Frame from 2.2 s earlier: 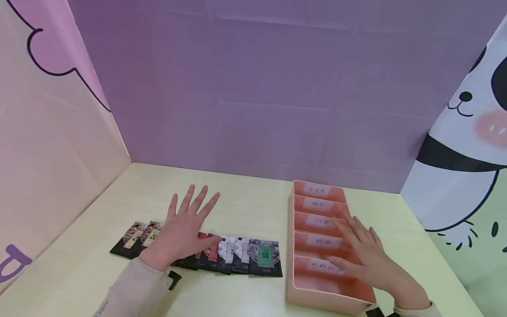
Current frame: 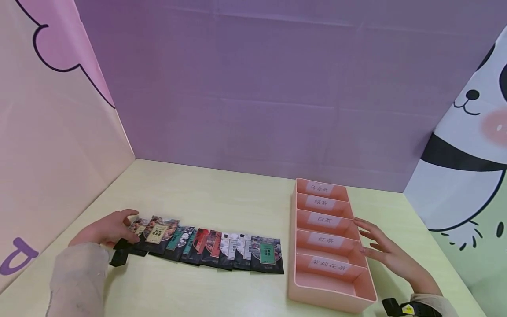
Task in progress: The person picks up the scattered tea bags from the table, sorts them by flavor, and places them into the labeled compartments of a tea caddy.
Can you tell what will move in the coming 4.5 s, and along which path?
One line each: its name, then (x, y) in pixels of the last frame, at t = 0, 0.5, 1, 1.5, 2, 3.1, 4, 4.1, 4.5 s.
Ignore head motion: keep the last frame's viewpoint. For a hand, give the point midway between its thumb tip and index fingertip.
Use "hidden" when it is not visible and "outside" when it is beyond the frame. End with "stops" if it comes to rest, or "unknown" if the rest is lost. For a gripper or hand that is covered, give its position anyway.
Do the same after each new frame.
black tea packet with yellow label: (138, 234) (135, 229) (133, 224) (129, 210) (132, 202) (167, 197) (224, 193) (234, 192) (257, 194)
left hand: (136, 224) (132, 220) (124, 210) (116, 199) (118, 191) (152, 185) (207, 182) (217, 182) (239, 183)

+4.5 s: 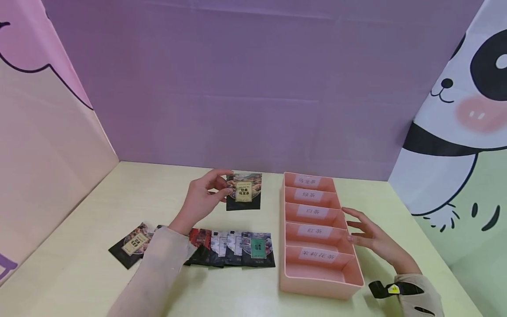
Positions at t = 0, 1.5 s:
black tea packet with yellow label: (244, 191) (295, 173)
left hand: (227, 181) (278, 165)

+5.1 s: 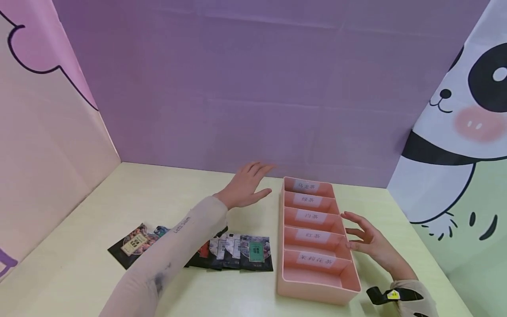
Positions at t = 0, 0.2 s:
left hand: (266, 177) (252, 180)

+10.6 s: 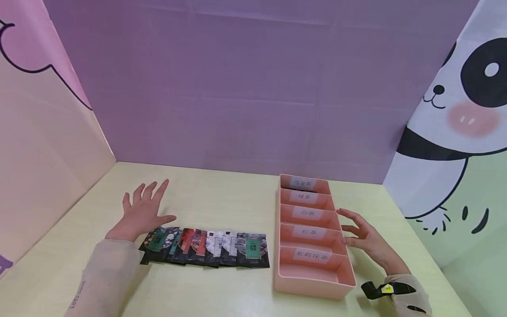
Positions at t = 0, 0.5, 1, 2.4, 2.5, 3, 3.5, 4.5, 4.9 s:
floral tea packet with teal label: (158, 242) (158, 242) (158, 243) (160, 236) (166, 230) (206, 217) (248, 214) (307, 263) (301, 274)
left hand: (169, 198) (157, 220) (154, 235) (152, 217) (157, 213) (190, 200) (230, 200) (289, 255) (284, 270)

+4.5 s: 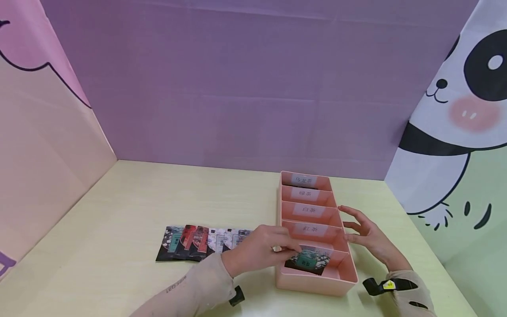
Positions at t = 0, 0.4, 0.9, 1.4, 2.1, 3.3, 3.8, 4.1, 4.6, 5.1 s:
floral tea packet with teal label: (307, 260) (302, 270) stops
floral tea packet with teal label: (173, 243) (173, 243) (173, 243) (173, 243) (173, 243) (171, 239) (161, 223) (170, 214) (200, 208) (261, 210)
left hand: (290, 252) (285, 266) (278, 266) (233, 224) (167, 230) (160, 222) (147, 208) (155, 199) (183, 194) (238, 199)

